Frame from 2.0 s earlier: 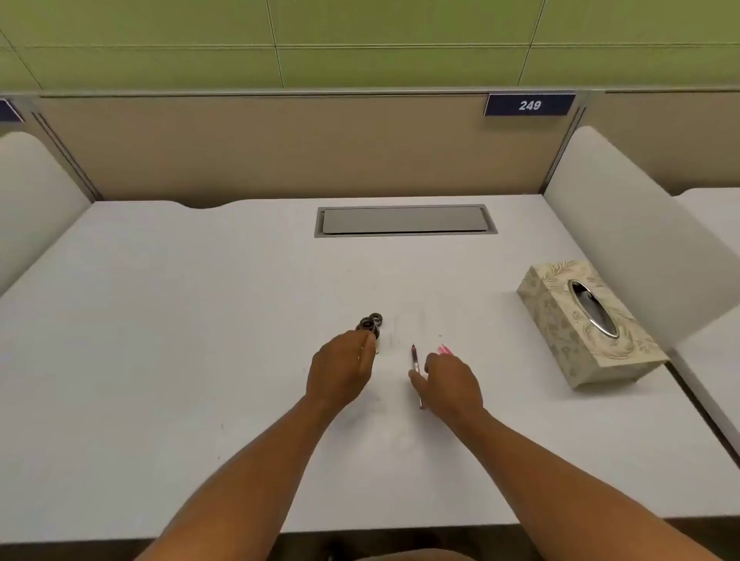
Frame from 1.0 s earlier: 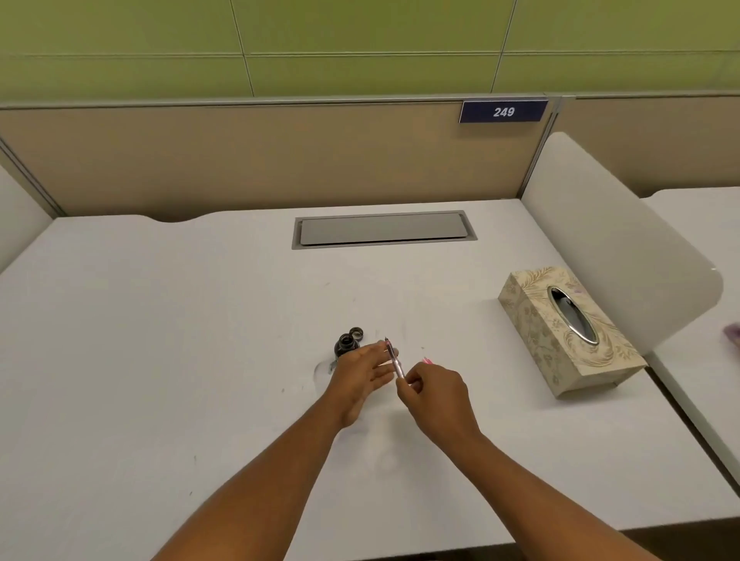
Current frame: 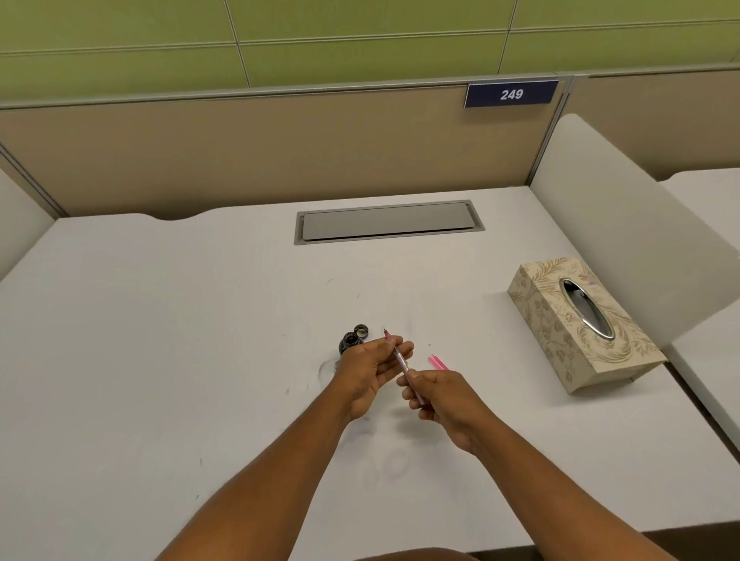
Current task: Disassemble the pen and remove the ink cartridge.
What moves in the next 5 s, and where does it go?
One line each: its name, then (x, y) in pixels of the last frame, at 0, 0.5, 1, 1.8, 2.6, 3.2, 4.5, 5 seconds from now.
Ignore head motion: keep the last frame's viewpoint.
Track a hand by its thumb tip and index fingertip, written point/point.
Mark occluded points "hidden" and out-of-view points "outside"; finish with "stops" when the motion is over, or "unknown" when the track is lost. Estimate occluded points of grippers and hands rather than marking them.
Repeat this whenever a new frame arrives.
pen nib section with red-tipped ink cartridge: (395, 349) (396, 346) (395, 349) (396, 359) (396, 359) (395, 362) (392, 362) (385, 365)
silver pen barrel: (408, 375) (411, 366) (410, 372) (416, 393) (416, 396) (414, 399) (411, 400) (413, 409)
left hand: (394, 342)/(404, 343) (393, 335)/(402, 338) (392, 339)/(402, 341) (392, 346)/(401, 349) (392, 346)/(402, 350) (392, 348)/(402, 353) (388, 348)/(398, 351) (382, 350)/(391, 353)
right hand: (410, 371)/(398, 386) (403, 369)/(410, 385) (406, 374)/(410, 384) (409, 373)/(399, 389) (413, 375)/(404, 389) (411, 378)/(398, 391) (400, 382)/(400, 388) (396, 394)/(398, 399)

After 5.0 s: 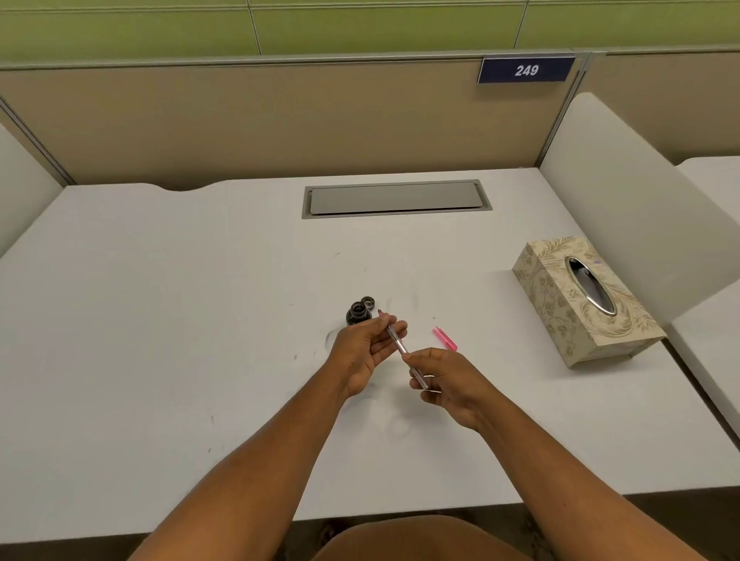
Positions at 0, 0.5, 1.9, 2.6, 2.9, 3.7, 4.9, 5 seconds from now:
pen nib section with red-tipped ink cartridge: (392, 332) (392, 337) (395, 350) (386, 351) (380, 352) (375, 350) stops
left hand: (389, 318)/(397, 322) (378, 310)/(386, 314) (387, 328)/(395, 331) (375, 327)/(384, 331) (371, 327)/(380, 331) (365, 326)/(375, 328) stops
right hand: (402, 359)/(404, 364) (413, 376)/(415, 381) (425, 368)/(430, 370) (425, 373)/(434, 377) (425, 371)/(434, 385) (421, 369)/(436, 386) stops

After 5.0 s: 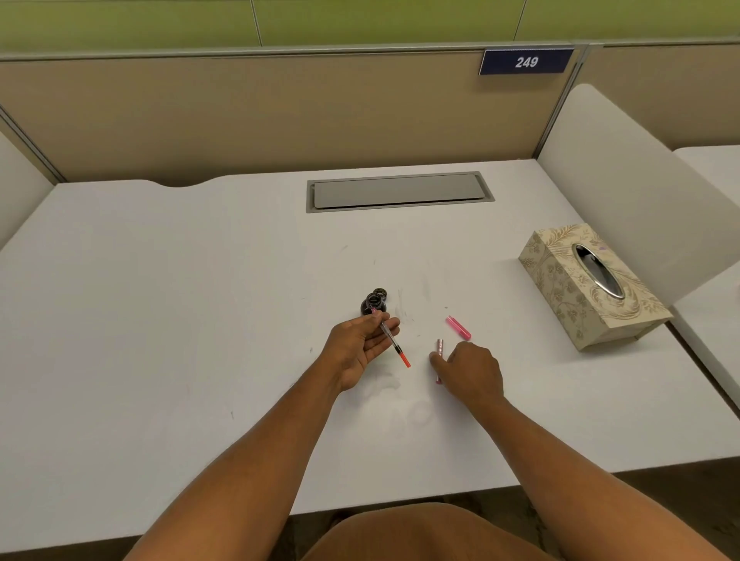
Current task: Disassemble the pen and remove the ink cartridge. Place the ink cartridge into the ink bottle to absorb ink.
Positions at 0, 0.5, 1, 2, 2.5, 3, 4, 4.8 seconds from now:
pen nib section with red-tipped ink cartridge: (392, 339) (385, 338) (380, 298) (380, 269) (372, 278) (372, 278) (373, 278) (377, 283)
left hand: (381, 315)/(391, 318) (372, 314)/(382, 317) (371, 284)/(382, 288) (331, 261)/(343, 270) (341, 273)/(352, 286) (362, 280)/(370, 276) (373, 293)/(382, 283) (375, 293)/(383, 283)
right hand: (437, 354)/(451, 373) (444, 340)/(449, 361) (393, 309)/(393, 320) (375, 250)/(395, 259) (366, 262)/(381, 274) (372, 263)/(374, 264) (371, 261)/(371, 260) (380, 269)/(377, 264)

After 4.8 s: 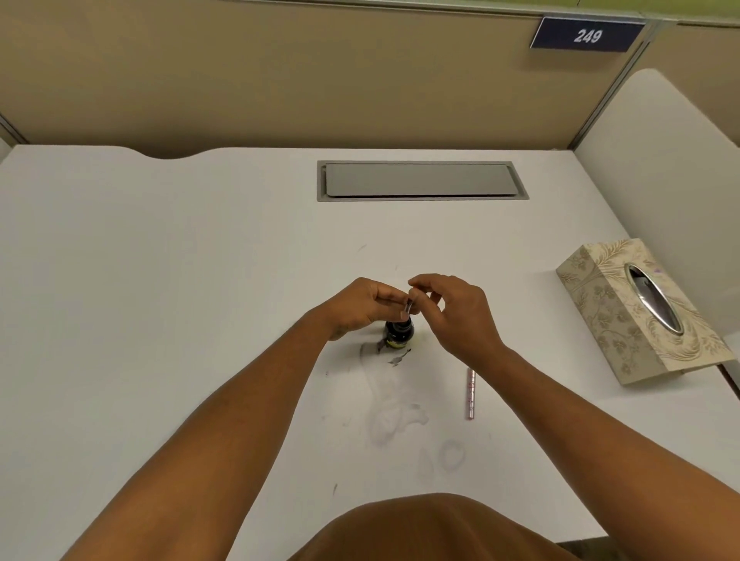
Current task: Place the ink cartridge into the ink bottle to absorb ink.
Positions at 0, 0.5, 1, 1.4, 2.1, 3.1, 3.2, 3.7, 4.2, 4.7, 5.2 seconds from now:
right hand: (416, 292)/(413, 284) (422, 289)/(419, 281) (423, 286)/(425, 289) (425, 284)/(424, 276) (420, 284)/(428, 291) stops

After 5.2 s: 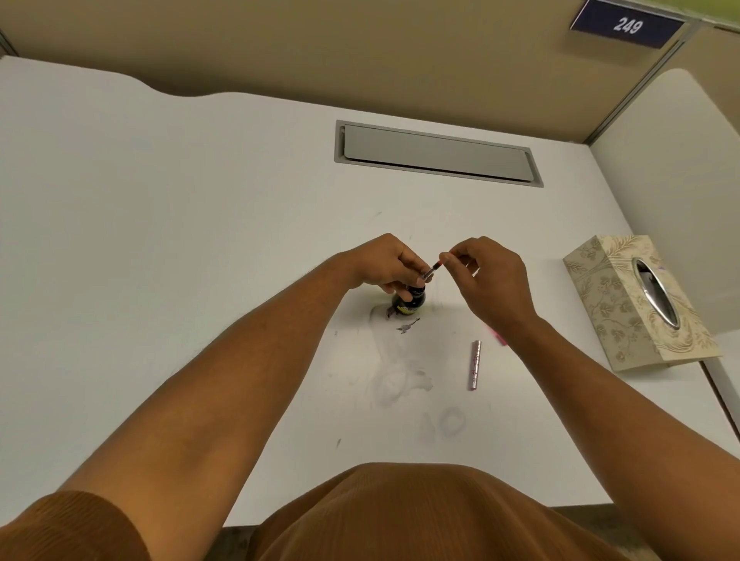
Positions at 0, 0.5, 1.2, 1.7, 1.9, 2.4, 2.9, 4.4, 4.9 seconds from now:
right hand: (446, 253)/(450, 259) (444, 251)/(450, 260) (441, 252)/(446, 249) (440, 248)/(446, 249) (446, 251)/(442, 243) (438, 252)/(439, 249) (437, 250)/(443, 250) stops

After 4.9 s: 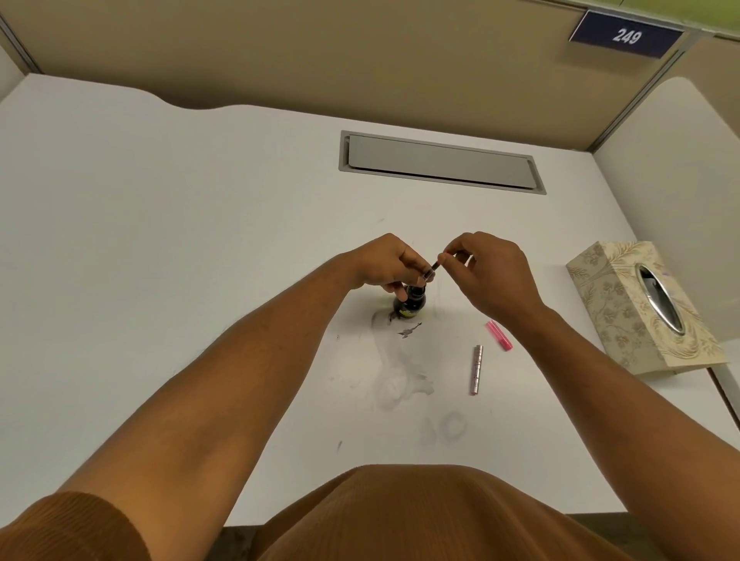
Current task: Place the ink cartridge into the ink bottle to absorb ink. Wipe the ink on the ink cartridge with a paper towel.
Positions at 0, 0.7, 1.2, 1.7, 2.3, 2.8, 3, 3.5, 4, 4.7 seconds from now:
pen nib section with red-tipped ink cartridge: (434, 268) (450, 276) (466, 253) (471, 229) (488, 245) (531, 247) (540, 246) (541, 250) (558, 260) (570, 276)
left hand: (419, 281)/(428, 278) (414, 262)/(419, 265) (413, 252)/(418, 261) (450, 222)/(465, 234) (473, 229)/(482, 237) (518, 233)/(528, 239) (530, 236)/(540, 240) (534, 237)/(546, 240) (555, 247)/(565, 250) (576, 265)/(577, 268)
right hand: (443, 253)/(445, 254) (477, 261)/(476, 266) (499, 244)/(496, 243) (512, 251)/(511, 243) (504, 280)/(508, 272) (548, 286)/(549, 279) (556, 286)/(558, 275) (559, 293)/(567, 277) (671, 267)/(661, 265) (682, 288)/(672, 291)

